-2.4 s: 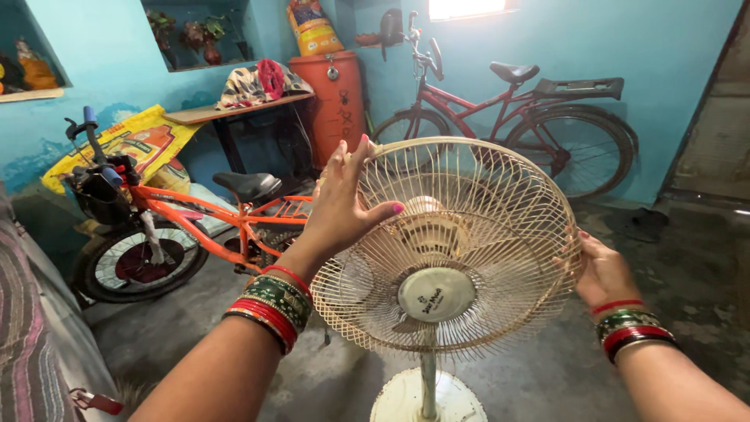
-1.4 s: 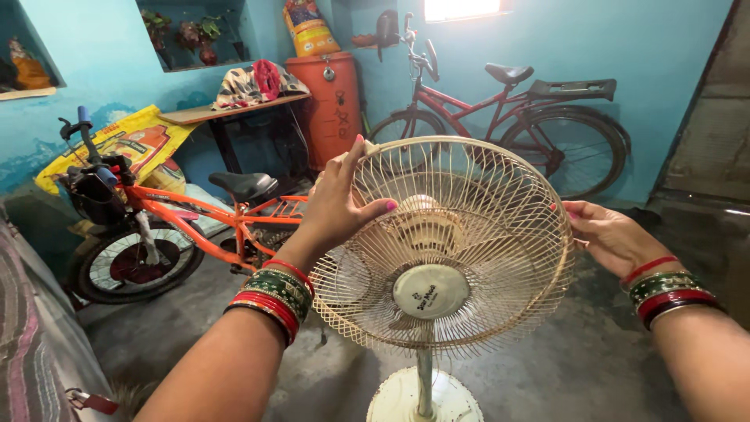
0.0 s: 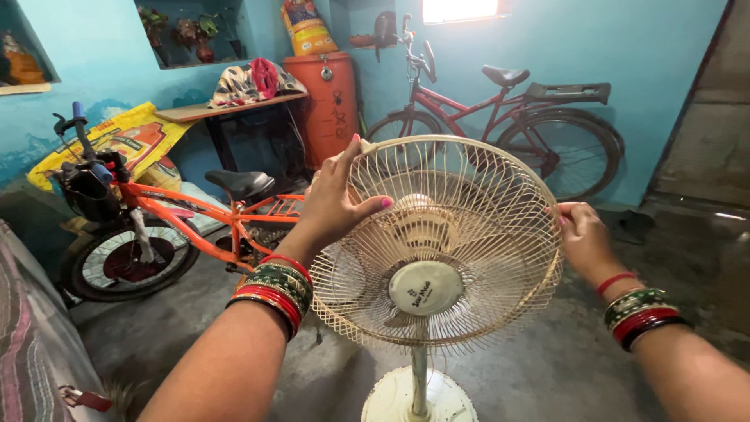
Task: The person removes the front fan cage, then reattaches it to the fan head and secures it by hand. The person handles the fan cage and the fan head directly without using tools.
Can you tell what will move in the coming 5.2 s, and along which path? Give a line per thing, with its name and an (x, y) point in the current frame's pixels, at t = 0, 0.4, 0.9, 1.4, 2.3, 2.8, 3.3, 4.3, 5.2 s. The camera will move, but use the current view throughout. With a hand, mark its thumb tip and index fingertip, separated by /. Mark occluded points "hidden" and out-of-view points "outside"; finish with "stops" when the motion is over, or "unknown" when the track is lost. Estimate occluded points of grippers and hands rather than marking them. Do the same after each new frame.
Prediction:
cream wire front fan cage: (431, 247) (432, 248) (430, 246) (428, 248) (425, 247) (428, 245) (435, 242) (438, 241) (441, 235)
left hand: (389, 207)/(354, 138) (388, 207)/(353, 137) (387, 205)/(349, 138) (382, 208)/(345, 142) (380, 205)/(319, 144) (363, 215)/(313, 177) (357, 234)/(305, 203) (338, 254)/(311, 250) (346, 300)/(327, 291)
right hand: (561, 216)/(559, 209) (562, 220)/(559, 210) (561, 232)/(558, 224) (564, 238)/(556, 235) (531, 251)/(550, 239) (539, 251)/(535, 246) (544, 240)/(533, 241) (552, 249)/(550, 254) (552, 266)/(546, 271)

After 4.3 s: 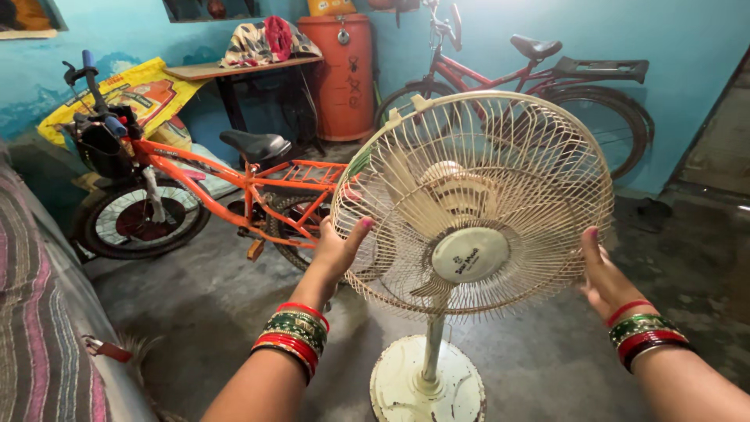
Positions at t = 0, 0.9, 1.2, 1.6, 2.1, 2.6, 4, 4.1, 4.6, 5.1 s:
cream wire front fan cage: (471, 212) (474, 207) (473, 202) (477, 205) (474, 197) (474, 201) (479, 198) (477, 200) (476, 209) (471, 211)
left hand: (370, 218)/(339, 214) (372, 266)/(351, 257) (371, 266)/(347, 251) (375, 270)/(354, 259) (374, 270)/(350, 259) (373, 272)/(351, 269) (371, 275)/(362, 277) (373, 272)/(351, 266) (380, 189)/(339, 164) (423, 138)/(384, 105)
right hand: (594, 227)/(585, 234) (591, 245)/(578, 252) (587, 244)/(581, 251) (590, 246)/(580, 254) (584, 251)/(569, 262) (582, 258)/(562, 266) (585, 261)/(564, 267) (583, 261)/(563, 268) (579, 261)/(559, 266) (576, 260)/(560, 268)

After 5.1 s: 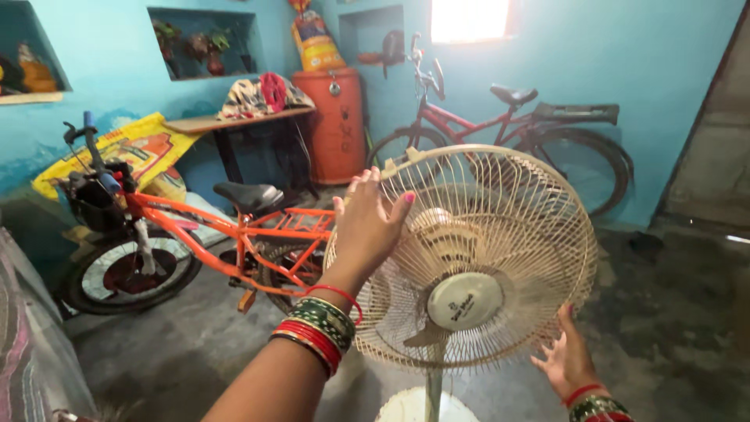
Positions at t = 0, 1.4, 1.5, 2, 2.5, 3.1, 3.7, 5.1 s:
cream wire front fan cage: (463, 263) (454, 272) (456, 272) (461, 275) (459, 273) (454, 272) (456, 274) (453, 282)
left hand: (411, 197)/(372, 166) (423, 196)/(390, 157) (424, 198)/(382, 153) (421, 208)/(367, 163) (412, 213)/(372, 176) (408, 219)/(353, 189) (417, 265)/(366, 202) (251, 299)/(211, 251)
right hand: (570, 308)/(556, 314) (418, 172)/(414, 160) (419, 171)/(416, 162) (422, 169)/(421, 167) (416, 192)/(423, 163) (429, 214)/(427, 157) (432, 219)/(429, 157) (427, 237)/(420, 161)

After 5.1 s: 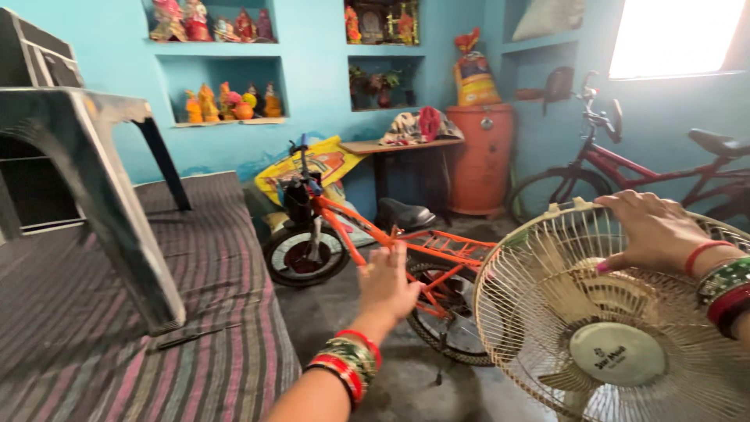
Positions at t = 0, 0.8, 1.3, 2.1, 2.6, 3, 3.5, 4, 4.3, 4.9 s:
dark-handled screwdriver: (191, 336) hidden hidden (445, 238) (502, 220) (507, 212) (506, 212) (512, 210) stops
left hand: (421, 286)/(399, 241) (199, 352)/(200, 346) (194, 340)/(197, 333) (438, 254)/(445, 243) (492, 228)/(500, 215) (498, 219)/(509, 212) (490, 222)/(497, 218) (492, 220)/(501, 215) (493, 224)/(502, 217) (505, 227)/(498, 220)

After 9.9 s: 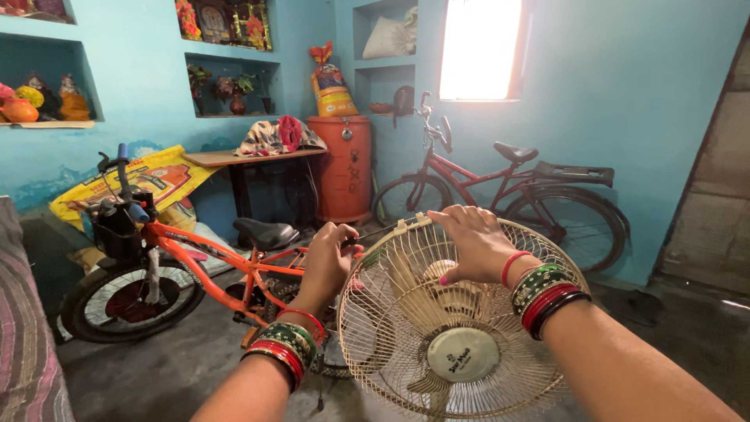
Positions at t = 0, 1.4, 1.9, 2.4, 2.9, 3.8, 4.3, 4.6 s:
dark-handled screwdriver: (362, 237) (361, 232) (362, 229) (364, 234) (363, 233) (380, 230) (384, 230) (380, 236)
left hand: (354, 246)/(355, 237) (356, 245)/(352, 233) (355, 234)/(351, 229) (352, 241)/(355, 237) (355, 238)/(357, 232) (402, 228)/(394, 222) (402, 228)/(396, 224) (398, 233)/(389, 228)

